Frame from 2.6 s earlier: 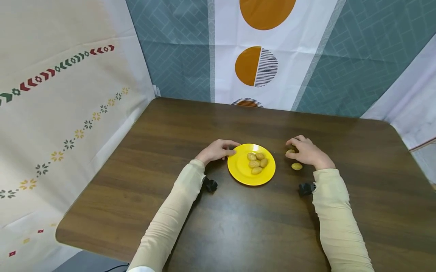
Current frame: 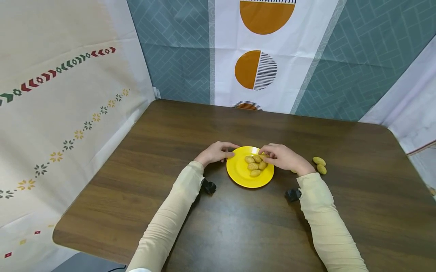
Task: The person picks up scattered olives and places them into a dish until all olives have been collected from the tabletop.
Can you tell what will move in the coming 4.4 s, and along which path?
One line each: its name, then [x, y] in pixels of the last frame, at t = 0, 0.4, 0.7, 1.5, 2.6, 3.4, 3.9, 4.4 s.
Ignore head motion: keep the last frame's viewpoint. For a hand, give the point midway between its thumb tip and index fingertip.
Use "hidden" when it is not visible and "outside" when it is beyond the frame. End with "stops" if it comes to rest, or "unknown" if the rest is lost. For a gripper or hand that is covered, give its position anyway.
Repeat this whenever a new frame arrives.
yellow-green olive: [319, 161] [319, 161] [318, 161] [315, 159] [289, 146] [274, 160] [273, 159] [269, 163]
right hand: [260, 158] [266, 157] [289, 154] [309, 163] [285, 147] [270, 162] [269, 161] [266, 162]

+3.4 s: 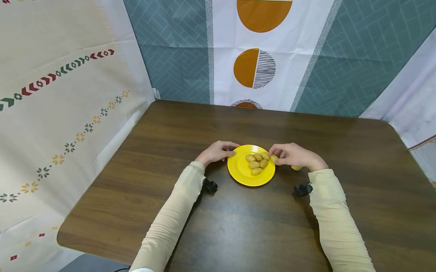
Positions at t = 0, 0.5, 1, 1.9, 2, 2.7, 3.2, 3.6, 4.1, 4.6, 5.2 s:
yellow-green olive: [296, 167] [296, 167] [296, 167] [296, 167] [296, 167] [295, 166] [291, 163] [284, 159] [272, 157] [264, 155] [252, 161]
right hand: [270, 160] [270, 159] [266, 161] [285, 156] [290, 158] [293, 167] [289, 164] [282, 161] [272, 158] [265, 157] [254, 163]

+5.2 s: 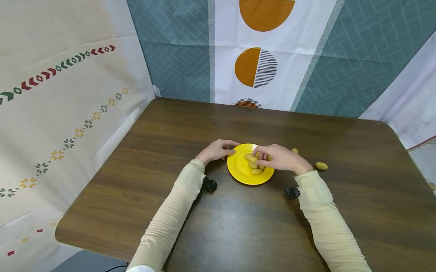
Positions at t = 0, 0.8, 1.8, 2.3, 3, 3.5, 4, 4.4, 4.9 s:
yellow-green olive: [253, 159] [240, 169] stops
yellow-green olive: [295, 151] [295, 151] [297, 150] [295, 155] [263, 151] [254, 159] stops
right hand: [254, 161] [256, 157] [292, 154] [292, 157] [261, 153] [251, 162] [252, 161] [257, 156] [283, 153]

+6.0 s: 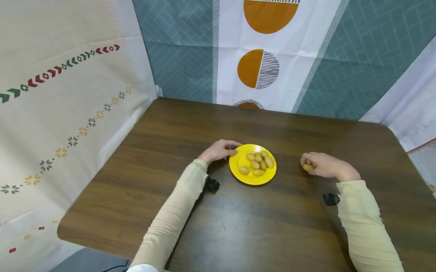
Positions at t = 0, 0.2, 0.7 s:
yellow-green olive: [308, 167] [297, 162] hidden
right hand: [304, 170] [292, 165] unknown

